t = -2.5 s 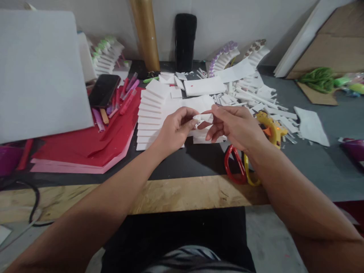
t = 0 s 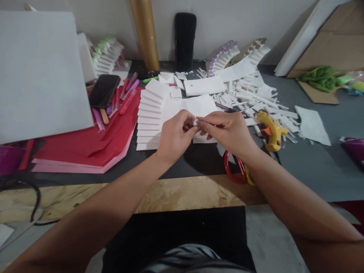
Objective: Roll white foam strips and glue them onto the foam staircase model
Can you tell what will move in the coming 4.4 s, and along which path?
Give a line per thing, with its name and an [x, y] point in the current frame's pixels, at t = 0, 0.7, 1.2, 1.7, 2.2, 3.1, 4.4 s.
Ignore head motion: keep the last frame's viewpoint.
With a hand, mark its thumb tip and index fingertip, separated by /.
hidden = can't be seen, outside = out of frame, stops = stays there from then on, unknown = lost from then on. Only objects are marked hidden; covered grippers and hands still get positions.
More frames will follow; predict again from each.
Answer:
yellow hot glue gun: [273, 130] [273, 130] [273, 130] [273, 130] [273, 130] hidden [280, 131]
left hand: [199, 127]/[195, 125] [203, 120]/[199, 121] [201, 120]/[198, 121] [200, 123]/[202, 114] [205, 122]/[203, 119] [191, 116]/[195, 117] [192, 115]/[194, 117]
right hand: [199, 124]/[194, 128] [198, 122]/[195, 121] [198, 122]/[196, 121] [201, 121]/[198, 118] [205, 120]/[205, 123] [236, 101]/[240, 114] [269, 142]/[275, 144]

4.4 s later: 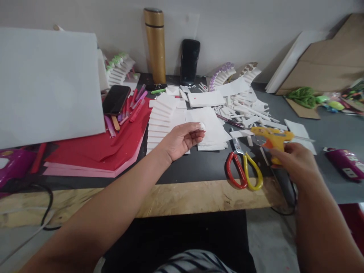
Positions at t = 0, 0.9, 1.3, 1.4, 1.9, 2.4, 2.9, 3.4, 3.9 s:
small white foam roll: [202, 127] [198, 121] stops
yellow hot glue gun: [274, 141] [240, 115] [236, 120] [235, 120] [234, 122] [233, 124] [234, 122] stops
left hand: [200, 125]/[201, 127] [200, 121]/[198, 120] stops
right hand: [265, 150]/[271, 152] [231, 126]/[228, 130] [226, 130]/[227, 138] [225, 130]/[228, 140] [223, 132]/[229, 142] [223, 135]/[229, 143] [223, 132]/[230, 143] [225, 132]/[233, 145] [224, 133]/[234, 145]

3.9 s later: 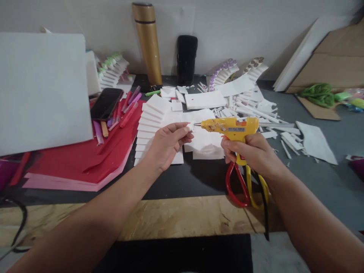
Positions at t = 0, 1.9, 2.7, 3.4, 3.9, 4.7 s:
small white foam roll: [191, 126] [195, 129] [195, 129] [195, 130] [196, 130] [198, 133]
yellow hot glue gun: [233, 130] [265, 149] stops
left hand: [191, 128]/[189, 126] [195, 130]/[194, 128] [194, 130]/[195, 129] [196, 130]/[196, 132] [197, 130]/[197, 132] [200, 133]/[198, 134]
right hand: [220, 142]/[232, 157] [253, 137]/[253, 147] [204, 135]/[199, 129] [207, 136]/[198, 131] [208, 136]/[199, 133] [213, 138]/[197, 137]

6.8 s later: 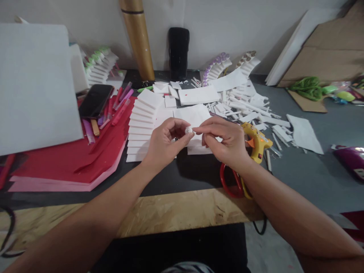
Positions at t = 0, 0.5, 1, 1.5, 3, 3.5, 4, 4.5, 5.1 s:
left hand: [195, 134]/[189, 128] [196, 136]/[191, 132] [198, 136]/[192, 135] stops

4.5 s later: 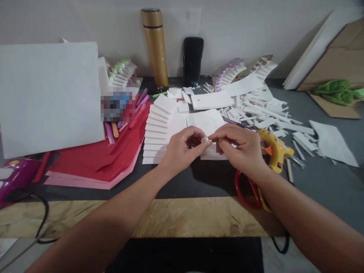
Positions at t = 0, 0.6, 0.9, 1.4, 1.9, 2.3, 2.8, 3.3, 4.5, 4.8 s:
small white foam roll: [205, 140] [205, 140] [205, 140] [205, 140] [205, 140] [204, 139] [203, 130] [205, 131] [206, 135] [206, 134]
left hand: [212, 144]/[207, 142] [212, 143]/[207, 142] [212, 143]/[207, 142] [212, 144]/[207, 142] [211, 144]/[206, 142] [211, 141]/[205, 140] [204, 131]/[205, 128] [206, 132]/[205, 130] [211, 136]/[207, 133] [210, 136]/[207, 133]
right hand: [222, 140]/[209, 142] [222, 141]/[209, 144] [221, 141]/[209, 142] [222, 141]/[208, 142] [221, 141]/[209, 143] [221, 140]/[207, 142] [224, 133]/[212, 131] [220, 137]/[208, 134] [220, 139]/[207, 139] [221, 136]/[212, 131]

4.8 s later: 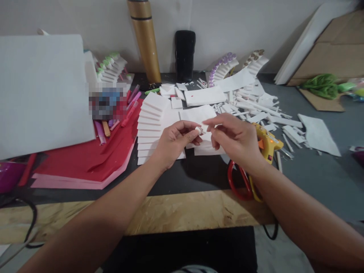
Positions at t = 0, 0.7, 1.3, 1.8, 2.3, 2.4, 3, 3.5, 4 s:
small white foam roll: [198, 130] [197, 126] [197, 127] [199, 129] [198, 127] [198, 126] [192, 120] [196, 124] [196, 126]
scissors with red and yellow handles: [242, 175] [242, 161] [242, 163] [245, 161] [259, 172] [269, 165] [217, 136] stops
left hand: [203, 131]/[200, 129] [195, 124]/[197, 126] [194, 130]/[195, 125] [194, 130]/[195, 126] [194, 127]/[197, 124] [194, 127]/[196, 123] [190, 125]/[188, 119] [197, 128]/[195, 125] [198, 129]/[195, 128]
right hand: [214, 131]/[204, 126] [233, 171]/[242, 173] [244, 173]/[248, 166] [251, 174]/[249, 157] [253, 186]/[250, 184] [266, 187]/[252, 163] [205, 164]/[214, 133] [205, 160]/[214, 134] [207, 156]/[214, 135]

